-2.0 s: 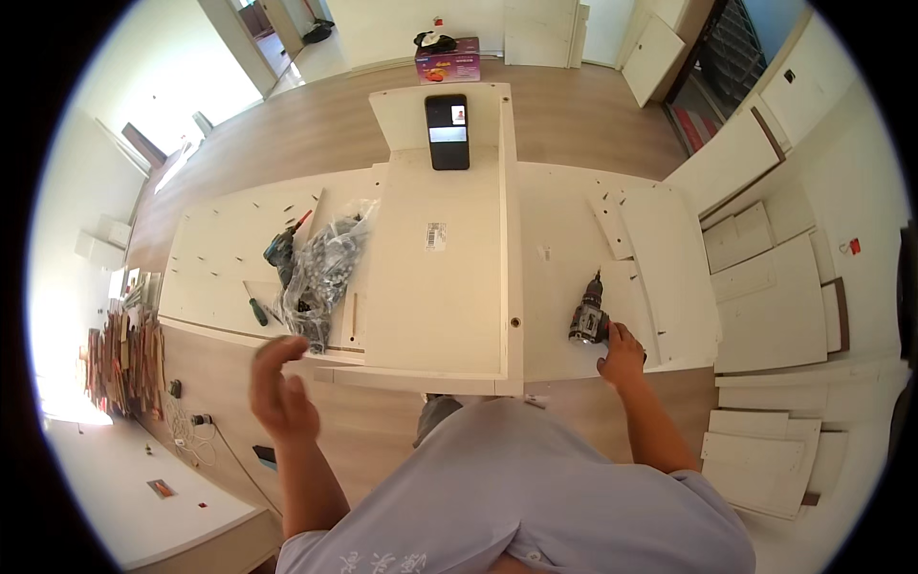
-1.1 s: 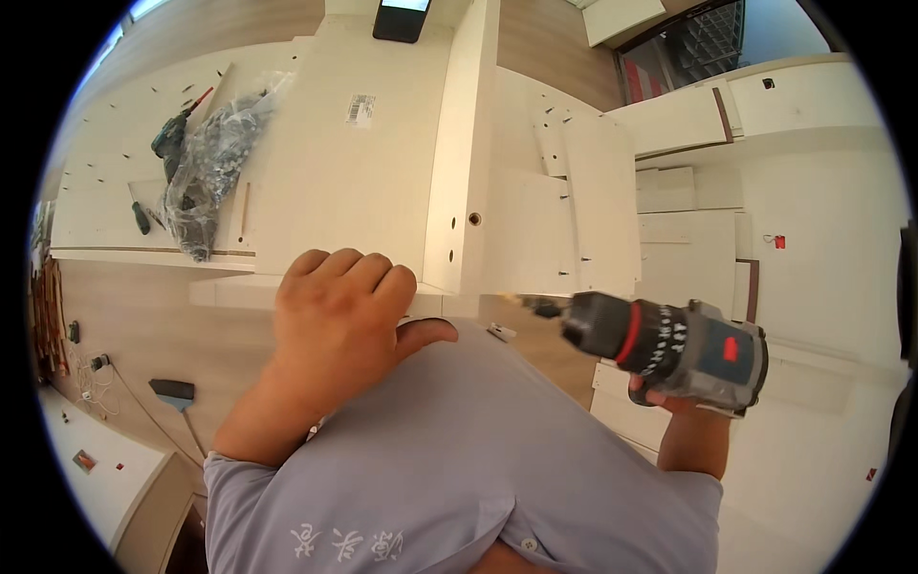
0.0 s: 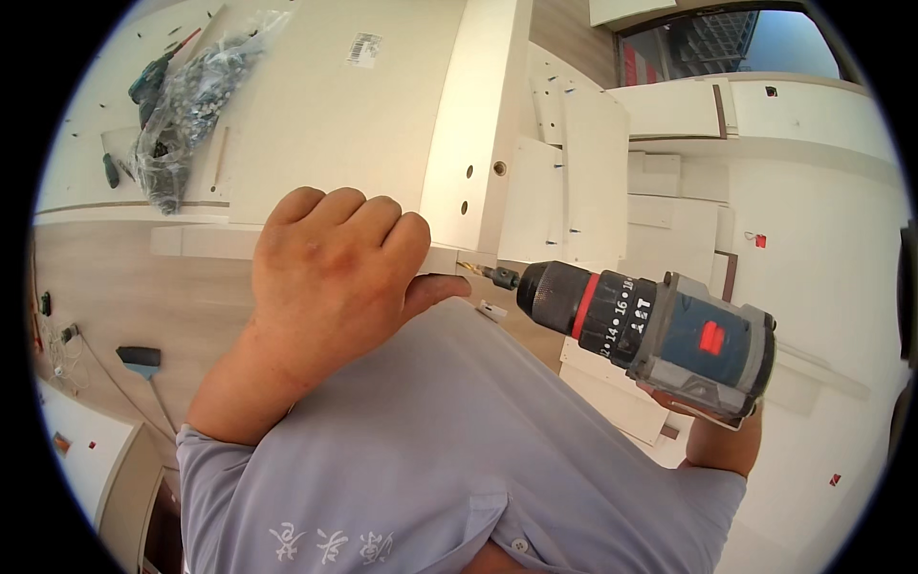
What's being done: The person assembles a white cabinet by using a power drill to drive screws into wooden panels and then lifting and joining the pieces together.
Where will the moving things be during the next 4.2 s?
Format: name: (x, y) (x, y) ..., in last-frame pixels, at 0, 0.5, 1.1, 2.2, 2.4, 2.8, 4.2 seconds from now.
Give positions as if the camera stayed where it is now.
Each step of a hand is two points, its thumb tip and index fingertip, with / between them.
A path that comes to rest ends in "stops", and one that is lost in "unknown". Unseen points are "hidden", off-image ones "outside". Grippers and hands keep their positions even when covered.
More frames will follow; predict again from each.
grey and blue cordless drill with red ring: (654, 329) (679, 343) (672, 339) (666, 302) (655, 316) (646, 336) (670, 202)
short countersink drill bit: (492, 274) (488, 267) (482, 268) (481, 261) (474, 265) (470, 266) hidden
left hand: (440, 290)/(385, 263) (417, 284)/(398, 255) (413, 277)/(391, 267) (425, 277)/(397, 264) (423, 276)/(397, 265) (414, 274)/(394, 268) (388, 259)/(388, 240)
right hand: (653, 393)/(646, 310) (689, 423)/(670, 306) (713, 429)/(671, 290) (711, 403)/(688, 306) (695, 426)/(656, 306) (687, 403)/(631, 279) (714, 290)/(713, 184)

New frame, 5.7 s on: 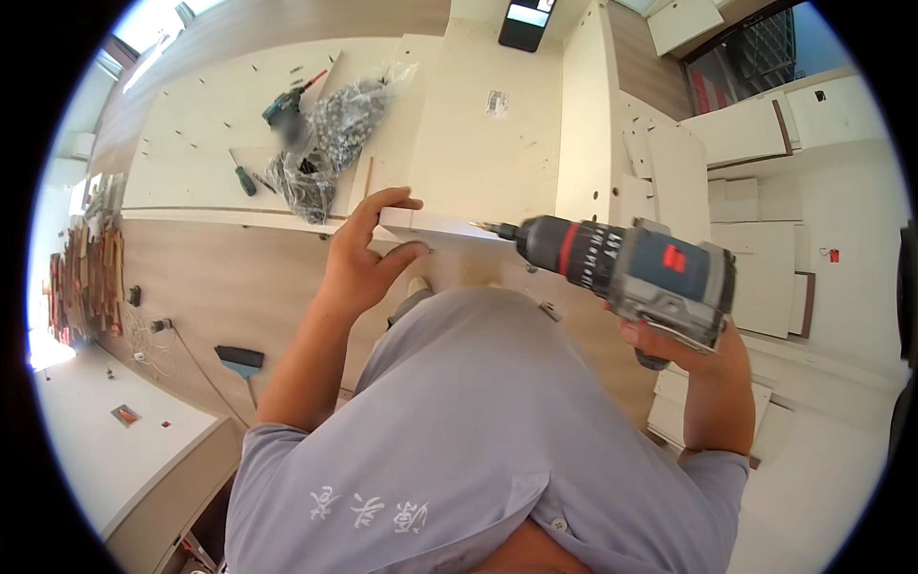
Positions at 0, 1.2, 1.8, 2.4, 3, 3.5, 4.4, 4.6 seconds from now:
grey and blue cordless drill with red ring: (638, 270) (559, 243) (536, 188) (530, 234) (514, 233) (519, 237) (513, 242) (502, 224)
short countersink drill bit: (498, 230) (426, 219) (418, 210) (421, 219) (416, 218) (423, 223) (427, 226) (413, 219)
left hand: (420, 248)/(404, 198) (422, 246)/(423, 216) (431, 246)/(431, 218) stops
right hand: (628, 345)/(634, 274) (605, 370)/(596, 224) (604, 311)/(565, 181) (581, 285)/(557, 199) (539, 288)/(505, 201) (541, 269)/(512, 196) (524, 266)/(514, 202) (538, 266)/(503, 196)

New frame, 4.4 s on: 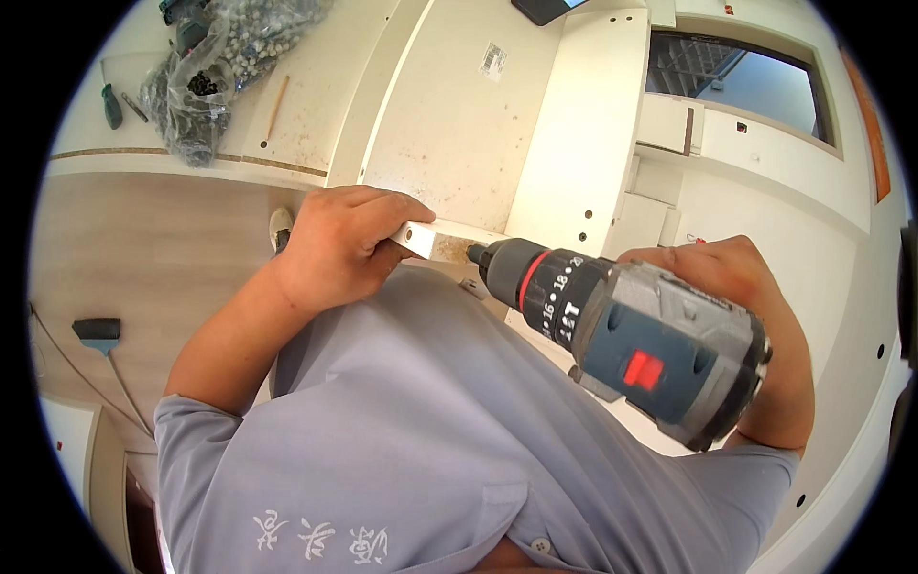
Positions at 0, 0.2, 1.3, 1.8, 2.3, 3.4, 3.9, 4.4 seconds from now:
grey and blue cordless drill with red ring: (631, 333) (624, 312) (629, 383) (593, 337) (568, 227) hidden (523, 223) (503, 175)
short countersink drill bit: (476, 254) (479, 254) (530, 332) (609, 280) (587, 182) hidden hidden (532, 148)
left hand: (378, 237)/(426, 215) (405, 253)/(427, 211) (519, 352)/(552, 314) (663, 341)/(650, 301) (566, 318)/(583, 303) (216, 178)/(224, 178) (198, 186)/(199, 190) (226, 306)/(225, 302)
right hand: (647, 364)/(627, 284) (654, 363)/(636, 288) (617, 418)/(630, 370) (572, 348)/(580, 318) (548, 258)/(564, 231) (516, 208)/(541, 187) (510, 239)/(536, 219) (505, 206)/(523, 176)

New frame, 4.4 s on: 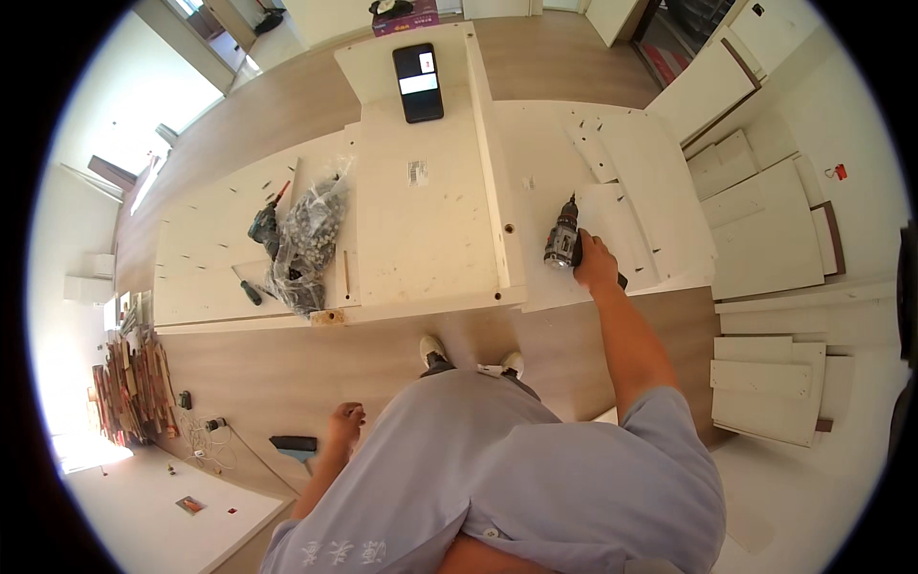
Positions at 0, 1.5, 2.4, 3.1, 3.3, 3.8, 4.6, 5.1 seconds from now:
grey and blue cordless drill with red ring: (564, 240) (541, 389) (466, 432) (491, 425) (491, 418) (529, 413) (573, 423) (570, 419)
short countersink drill bit: (572, 199) (285, 324) hidden hidden hidden hidden hidden hidden
long twist drill bit: (265, 291) (265, 291) (265, 291) (267, 298) (259, 301) (387, 371) (483, 352) (479, 311)
left hand: (359, 407)/(361, 406) (291, 318)/(300, 320) (281, 295)/(280, 299) (272, 300)/(275, 292) (257, 301)/(261, 291) (392, 374)/(401, 366) (480, 343)/(501, 353) (496, 331)/(516, 339)
right hand: (583, 267)/(583, 229) (498, 407)/(498, 380) (448, 428)/(452, 409) (469, 419)/(467, 396) (477, 412)/(471, 387) (527, 416)/(506, 380) (553, 425)/(558, 382) (547, 414)/(568, 379)

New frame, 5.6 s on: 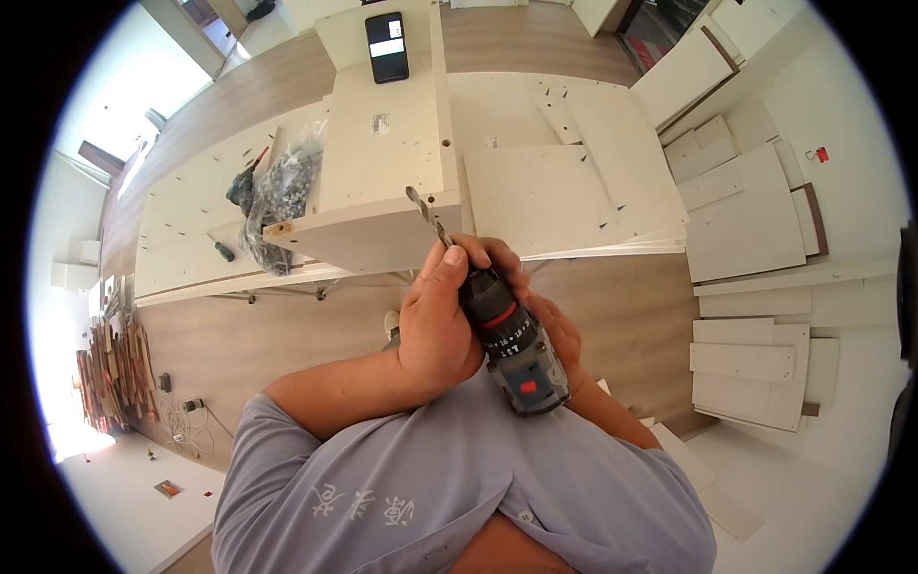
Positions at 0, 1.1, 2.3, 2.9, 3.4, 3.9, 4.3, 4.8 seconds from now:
grey and blue cordless drill with red ring: (512, 344) (550, 335) (564, 99) (484, 94) (516, 95) (474, 98) (465, 98) (478, 106)
long twist drill bit: (432, 221) (491, 205) (441, 185) (405, 189) (431, 192) (409, 191) (410, 191) (425, 197)
left hand: (453, 240)/(476, 256) (501, 302)/(483, 224) (392, 239)/(350, 221) stops
right hand: (505, 335)/(524, 294) (537, 326)/(532, 308) (621, 182)/(580, 93) (563, 129)/(443, 36) (590, 124)/(484, 42) (542, 125)/(467, 73) (536, 125)/(471, 77) (555, 138)/(501, 87)

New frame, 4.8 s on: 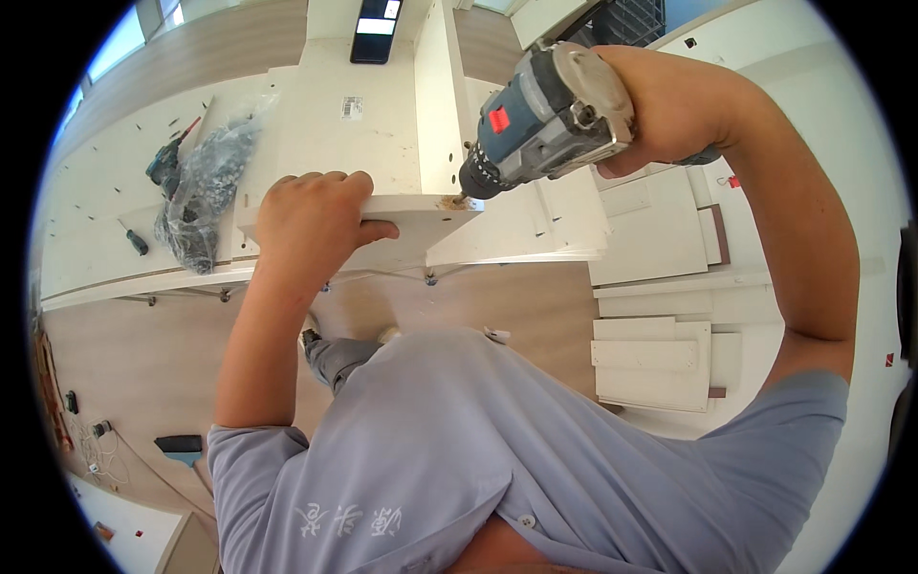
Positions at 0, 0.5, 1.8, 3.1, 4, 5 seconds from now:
grey and blue cordless drill with red ring: (545, 122) (537, 109) (582, 180) (325, 134) (313, 168) (654, 243)
long twist drill bit: (462, 198) hidden (389, 198) (248, 200) (245, 202) (478, 202)
left hand: (386, 233)/(343, 211) (376, 236)/(332, 213) (297, 270)/(251, 224) (325, 258)/(320, 226) (322, 257)/(317, 225) (284, 268)/(268, 178)
right hand: (618, 174)/(567, 111) (617, 147)/(567, 95) (615, 233)/(604, 141) (381, 150)/(324, 107) (362, 182)/(311, 130) (650, 258)/(662, 203)

